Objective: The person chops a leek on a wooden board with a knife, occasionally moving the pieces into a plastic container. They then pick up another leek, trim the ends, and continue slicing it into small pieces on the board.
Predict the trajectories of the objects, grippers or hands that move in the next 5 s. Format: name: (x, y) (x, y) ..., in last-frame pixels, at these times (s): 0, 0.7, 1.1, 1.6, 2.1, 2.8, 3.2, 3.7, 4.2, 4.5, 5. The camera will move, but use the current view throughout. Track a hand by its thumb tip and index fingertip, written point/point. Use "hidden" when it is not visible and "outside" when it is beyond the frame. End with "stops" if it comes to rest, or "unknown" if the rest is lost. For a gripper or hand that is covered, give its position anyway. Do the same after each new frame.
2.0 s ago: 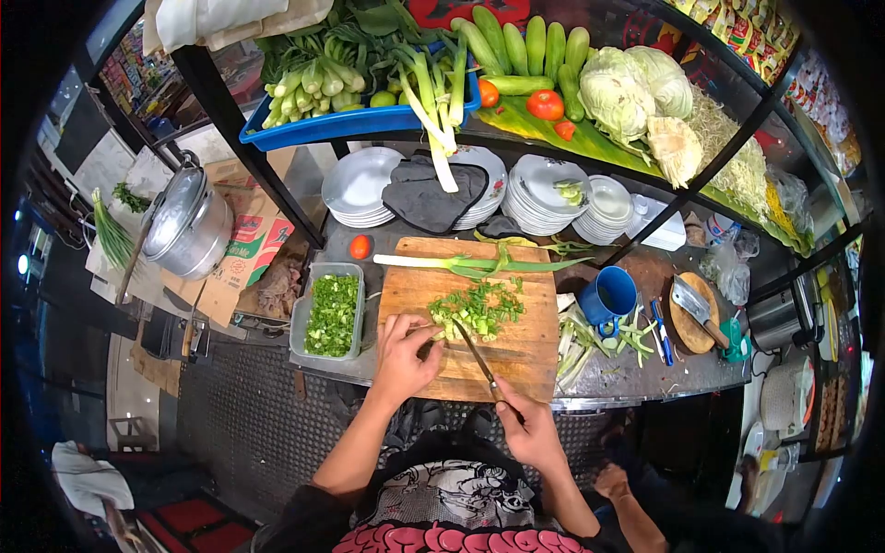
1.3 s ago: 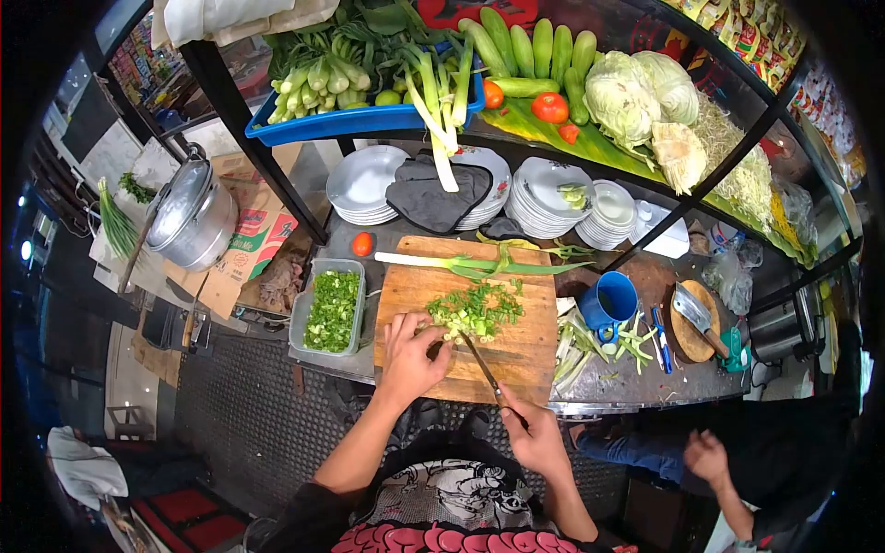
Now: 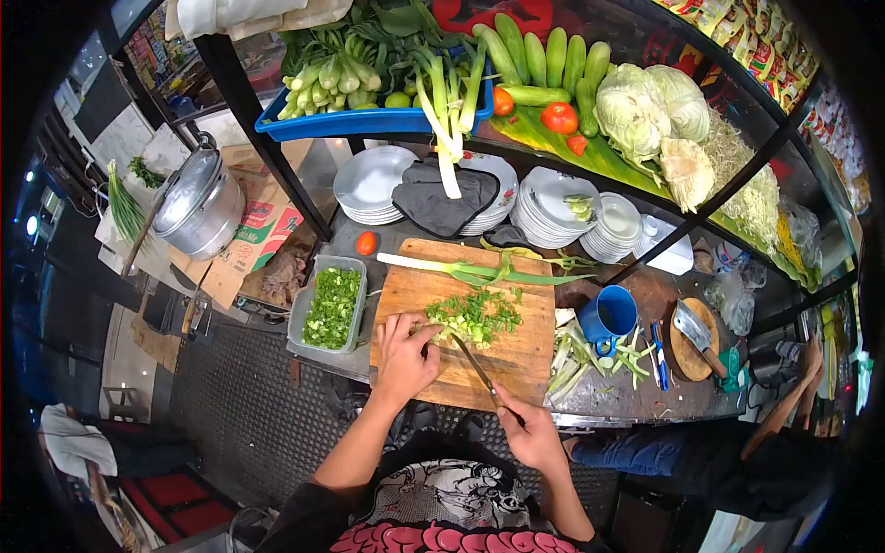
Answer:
kitchen knife with wooden handle: (487, 383) (495, 371) (485, 373) (484, 377) (509, 390) (503, 384) (524, 386) (523, 379) (530, 363) (545, 389) (576, 382)
long whole leek: (480, 272) (480, 272) (480, 272) (480, 272) (480, 272) (480, 272) (480, 272) (478, 272) (472, 253) (455, 290) (443, 344)
left hand: (429, 347)/(439, 331) (439, 355)/(451, 322) (441, 356)/(453, 323) (444, 358)/(451, 329) (458, 355)/(466, 337) (465, 361)/(447, 307) (482, 341)/(452, 282) (409, 281)/(419, 256) (400, 267)/(402, 254) (377, 311)/(380, 295) (372, 362)/(380, 345)
right hand: (499, 412)/(494, 386) (501, 404)/(499, 377) (496, 406)/(494, 380) (490, 407)/(492, 379) (510, 424)/(513, 397) (510, 418)/(512, 390) (530, 417)/(531, 386) (530, 410)/(534, 384) (539, 393)/(547, 372) (544, 408)/(549, 387) (563, 419)/(576, 402)

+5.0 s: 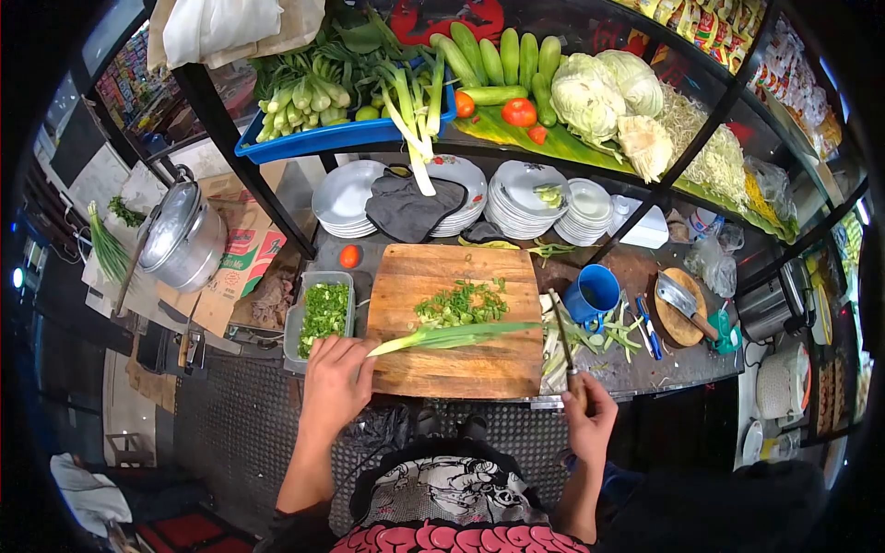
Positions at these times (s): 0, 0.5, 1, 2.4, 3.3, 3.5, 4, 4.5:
kitchen knife with wooden handle: (568, 357) (526, 386) (479, 356) (551, 362) (551, 378) (582, 381) (564, 358) (565, 368)
long whole leek: (436, 336) (437, 392) (443, 365) stops
left hand: (370, 361)/(376, 344) (366, 407)/(368, 391) (387, 385)/(389, 371) (383, 376)/(384, 363) (376, 377)/(378, 361) (374, 375)/(376, 360) (376, 378)/(376, 365) (381, 381)/(381, 367)
right hand: (562, 395)/(571, 377) (540, 412)/(543, 391) (502, 375)/(495, 357) (568, 380)/(560, 367) (570, 388)/(566, 380) (599, 390)/(596, 381) (573, 382)/(576, 364) (574, 389)/(575, 370)

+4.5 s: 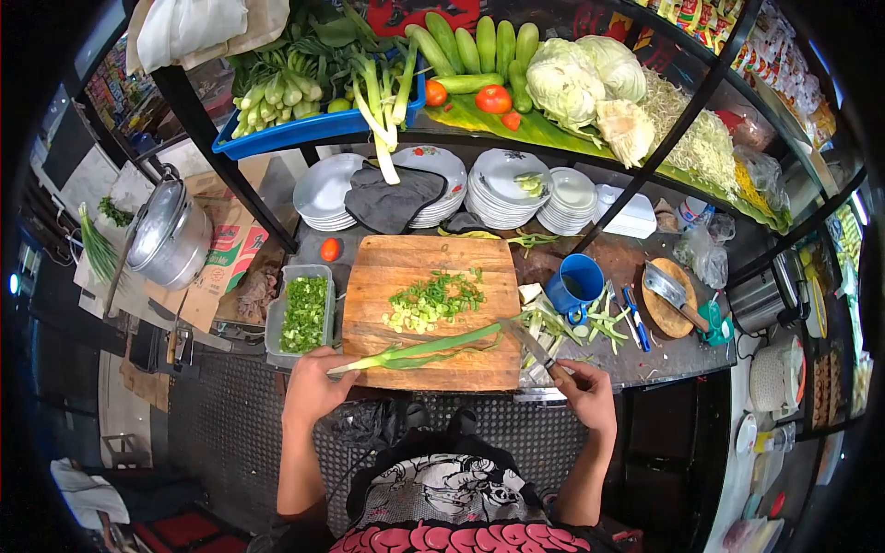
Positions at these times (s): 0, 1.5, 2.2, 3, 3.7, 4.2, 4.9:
kitchen knife with wooden handle: (545, 359) (539, 400) (523, 387) (521, 395) (534, 404) (533, 391) (561, 369)
long whole leek: (415, 351) (448, 348) (443, 349) stops
left hand: (356, 373)/(355, 359) (492, 382)/(493, 358) (492, 386)/(498, 354) (490, 389)/(491, 356) (489, 390)/(490, 356) (495, 398)/(489, 354) (497, 354)/(505, 336)
right hand: (555, 381)/(556, 362) (548, 435)/(554, 405) (530, 429)/(532, 390) (526, 438)/(530, 401) (537, 451)/(544, 417) (538, 431)/(544, 398) (558, 403)/(569, 373)

